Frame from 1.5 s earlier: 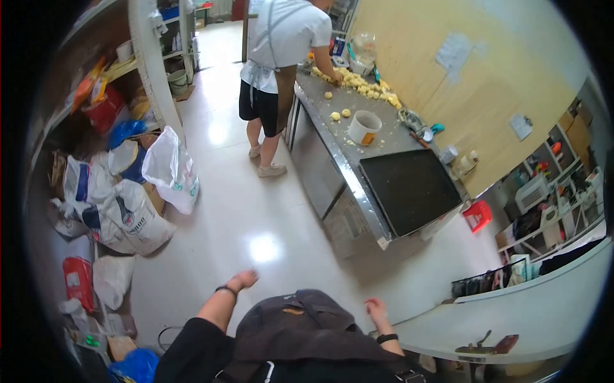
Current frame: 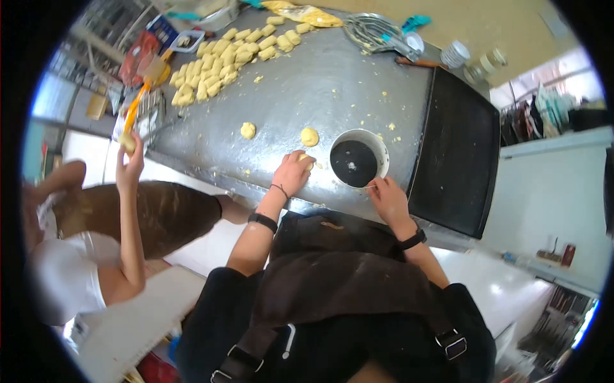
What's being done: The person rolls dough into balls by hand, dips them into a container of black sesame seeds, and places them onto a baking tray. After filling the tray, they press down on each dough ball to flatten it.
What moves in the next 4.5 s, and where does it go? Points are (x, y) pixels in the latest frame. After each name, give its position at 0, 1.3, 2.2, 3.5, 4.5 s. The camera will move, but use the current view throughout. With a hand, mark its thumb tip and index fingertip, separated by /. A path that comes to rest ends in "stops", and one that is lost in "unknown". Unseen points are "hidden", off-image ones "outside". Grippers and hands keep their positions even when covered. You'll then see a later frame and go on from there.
yellow dough ball: (306, 161) (396, 194) (434, 192) (430, 197) (429, 197)
yellow dough ball: (309, 137) (309, 137) (309, 137) (297, 135) (367, 168)
left hand: (307, 171)/(313, 162) (376, 182)/(383, 153) (310, 182)/(312, 173) (306, 137)/(304, 122) (364, 175)/(373, 160)
right hand: (371, 189)/(375, 185) (373, 195)/(389, 173) (427, 197)/(436, 189) (429, 198)/(444, 195) (395, 194)/(405, 172)

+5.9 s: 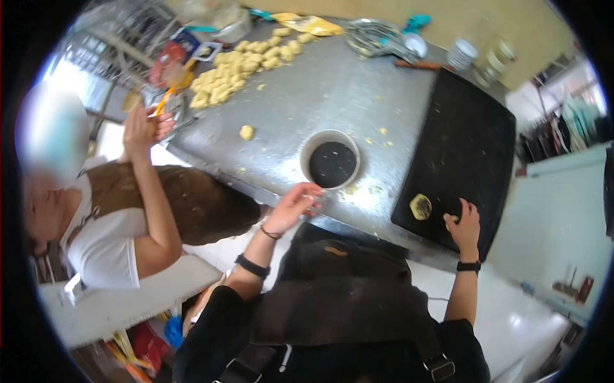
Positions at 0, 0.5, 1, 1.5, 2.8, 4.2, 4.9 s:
yellow dough ball: (247, 132) (247, 132) (247, 132) (247, 132) hidden (288, 123) (270, 130)
left hand: (312, 197)/(318, 189) (314, 223)/(319, 218) (296, 218)/(302, 214) (268, 188)/(272, 185) (238, 82)/(232, 79) (240, 106)/(265, 93) (236, 120)/(258, 112)
right hand: (450, 214)/(461, 199) (442, 207)/(450, 191) (452, 229)/(463, 215) (456, 227)/(463, 213) (440, 184)/(450, 174) (238, 120)/(243, 106) (224, 128)/(227, 113)

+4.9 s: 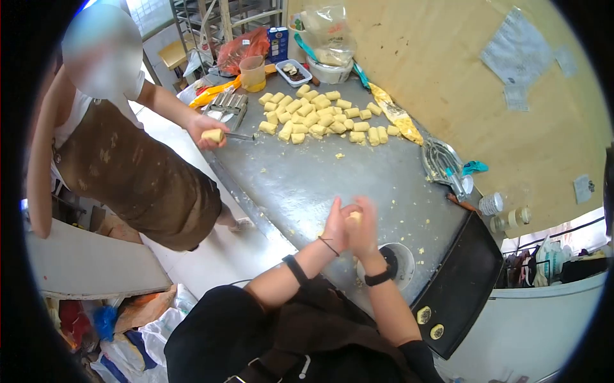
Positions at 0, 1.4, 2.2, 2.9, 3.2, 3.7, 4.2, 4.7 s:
yellow dough ball: (354, 218) (375, 265) (349, 271) (361, 251) (368, 254) (379, 258) (383, 260) (385, 262)
left hand: (339, 197)/(364, 205) (363, 279)/(362, 240) (348, 272)/(350, 231) (379, 233)/(390, 214) (375, 231)/(391, 232) (379, 239)/(402, 248) (382, 262)/(393, 261) (402, 277)/(409, 266)
right hand: (348, 214)/(355, 198) (415, 251)/(405, 200) (383, 289)/(372, 244) (404, 268)/(396, 234) (398, 240)/(403, 215) (385, 264)/(391, 251) (391, 271)/(393, 263) (487, 331)/(496, 307)

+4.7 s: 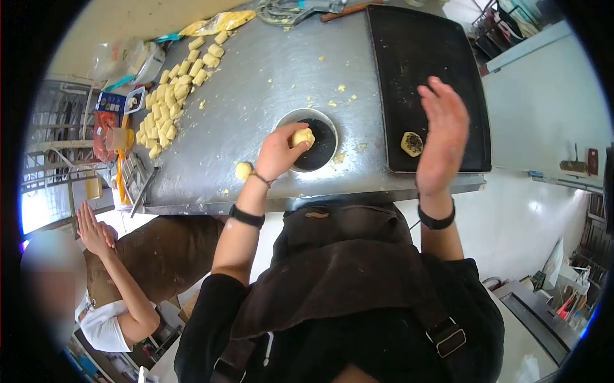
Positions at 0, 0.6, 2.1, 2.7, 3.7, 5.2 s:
yellow dough ball: (302, 139) (322, 146) (479, 143) (473, 143) hidden (472, 143)
yellow dough ball: (244, 170) (244, 170) (244, 170) (244, 170) (283, 146) hidden
left hand: (308, 146)/(307, 127) (327, 144)/(324, 121) (405, 153)/(406, 149) (334, 144)/(337, 136) (288, 156)/(285, 136) (318, 162)/(318, 155)
right hand: (454, 142)/(447, 87) (386, 169)/(389, 118) (473, 121)/(480, 107) (473, 143)/(486, 137) (431, 117)/(450, 96) (390, 89)/(397, 73)

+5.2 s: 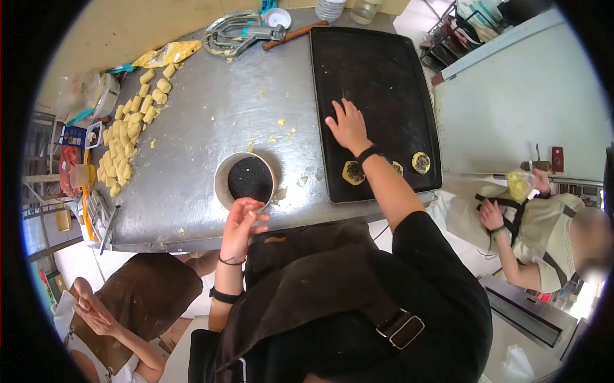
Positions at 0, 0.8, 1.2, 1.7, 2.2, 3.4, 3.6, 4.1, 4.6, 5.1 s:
yellow dough piece: hidden hidden (131, 122) (135, 107) (136, 116) (134, 147) (152, 167) (178, 250) (212, 260) (250, 268)
left hand: (254, 210)/(254, 201) (210, 206)/(214, 198) (153, 170)/(154, 168) (157, 113)/(152, 102) (154, 117)/(151, 111) (140, 133)/(142, 129) (157, 141)/(164, 138) (166, 222)/(190, 199) (202, 233)/(222, 222) (234, 220)/(244, 213)
right hand: (329, 119)/(336, 102) (349, 136)/(363, 120) (362, 122)/(365, 112) (360, 146)/(361, 137) (352, 141)/(354, 133) (247, 157)/(248, 141) (154, 178)/(151, 149) (187, 241)/(179, 224) (227, 256)/(227, 250) (233, 232)/(219, 219)

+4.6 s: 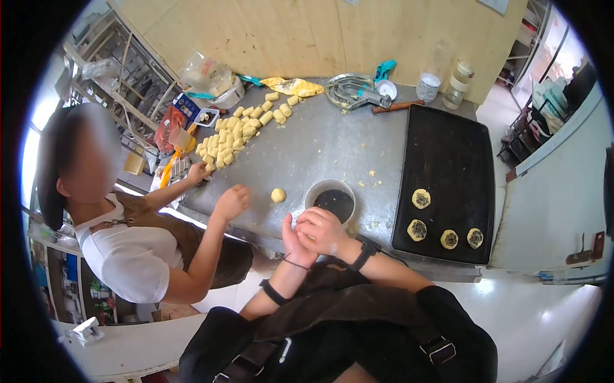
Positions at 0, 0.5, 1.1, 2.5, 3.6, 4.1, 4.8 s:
yellow dough piece: (295, 222) (321, 240) (318, 252) (312, 252) (307, 266) (312, 260) (338, 248)
left hand: (286, 216)/(307, 214) (317, 215)/(328, 213) (306, 221)/(330, 215) (316, 224)/(327, 217) (309, 248)/(314, 210) (298, 252)/(298, 209) (339, 242)/(339, 203)
right hand: (301, 235)/(304, 231) (317, 217)/(312, 203) (316, 234)/(315, 202) (311, 234)/(302, 212) (330, 234)/(313, 183) (337, 229)/(322, 195) (351, 225)/(339, 178)

